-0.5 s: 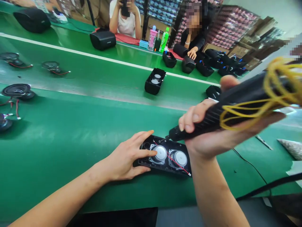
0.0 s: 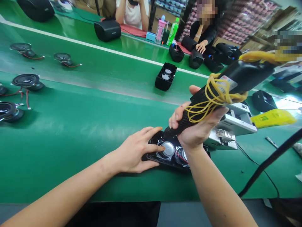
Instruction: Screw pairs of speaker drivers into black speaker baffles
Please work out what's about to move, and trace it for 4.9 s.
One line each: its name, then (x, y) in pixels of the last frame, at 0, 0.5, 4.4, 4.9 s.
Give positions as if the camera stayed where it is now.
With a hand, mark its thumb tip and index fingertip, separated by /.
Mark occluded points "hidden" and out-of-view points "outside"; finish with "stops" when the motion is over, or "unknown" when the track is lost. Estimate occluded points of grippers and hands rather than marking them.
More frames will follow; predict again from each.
black electric screwdriver with yellow cord: (217, 96) (209, 99) hidden hidden
round speaker driver with red wire: (63, 58) (63, 58) (87, 88) (71, 105)
left hand: (157, 163)/(165, 150) (158, 165)/(165, 150) (92, 93)/(92, 86) (74, 110)/(65, 97)
right hand: (231, 104)/(190, 88) (221, 106)/(184, 92) unknown

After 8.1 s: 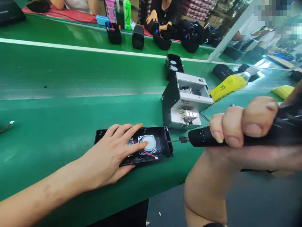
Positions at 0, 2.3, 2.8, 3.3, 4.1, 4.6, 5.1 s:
black electric screwdriver with yellow cord: (262, 129) hidden (282, 103) (270, 102) hidden hidden (161, 148)

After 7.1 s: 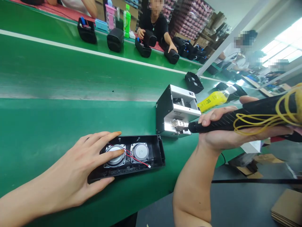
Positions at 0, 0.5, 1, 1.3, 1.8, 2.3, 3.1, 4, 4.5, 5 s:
black electric screwdriver with yellow cord: (250, 117) (248, 126) (188, 160) (153, 155) (144, 151) (134, 170) (260, 137) (250, 113) (252, 135) (210, 139)
left hand: (107, 170)/(123, 153) (105, 172)/(122, 154) (108, 173)/(120, 155) (110, 174)/(119, 155) (110, 174)/(119, 155) (111, 178)/(120, 157) (99, 173)/(112, 153) (99, 172)/(112, 154) (100, 176)/(110, 155) (105, 181)/(112, 156)
right hand: (289, 124)/(231, 103) (300, 136)/(234, 118) (217, 156)/(206, 163) (158, 161)/(153, 162) (141, 160)/(140, 161) (129, 174)/(118, 152) outside/(257, 120) outside/(232, 107) outside/(243, 94) unknown

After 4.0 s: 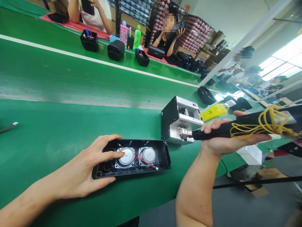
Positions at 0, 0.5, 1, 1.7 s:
black electric screwdriver with yellow cord: (245, 125) (247, 144) (212, 144) (127, 146)
black speaker baffle with two drivers: (133, 158) (133, 156) (133, 158) (126, 158)
left hand: (111, 171)/(124, 155) (113, 175)/(122, 156) (117, 180)/(124, 157) (119, 180)/(125, 158)
right hand: (287, 134)/(230, 120) (283, 119)/(239, 110) unknown

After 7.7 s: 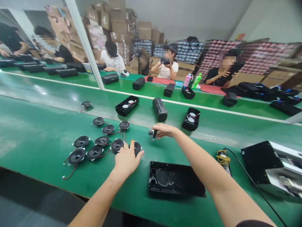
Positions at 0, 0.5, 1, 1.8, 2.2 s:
round speaker driver with red wire: (154, 133) (182, 144) (180, 149) (190, 158) (183, 182)
round speaker driver with red wire: (136, 148) (145, 137) (145, 146) (157, 154) (167, 177)
left hand: (140, 150)/(133, 141) (149, 137)/(145, 132) (150, 146)/(145, 141) (155, 158)/(153, 148) (164, 181)/(169, 171)
right hand: (148, 129)/(149, 131) (182, 145)/(181, 142) (182, 153)/(182, 148) (196, 162)/(191, 149) (190, 185)/(184, 172)

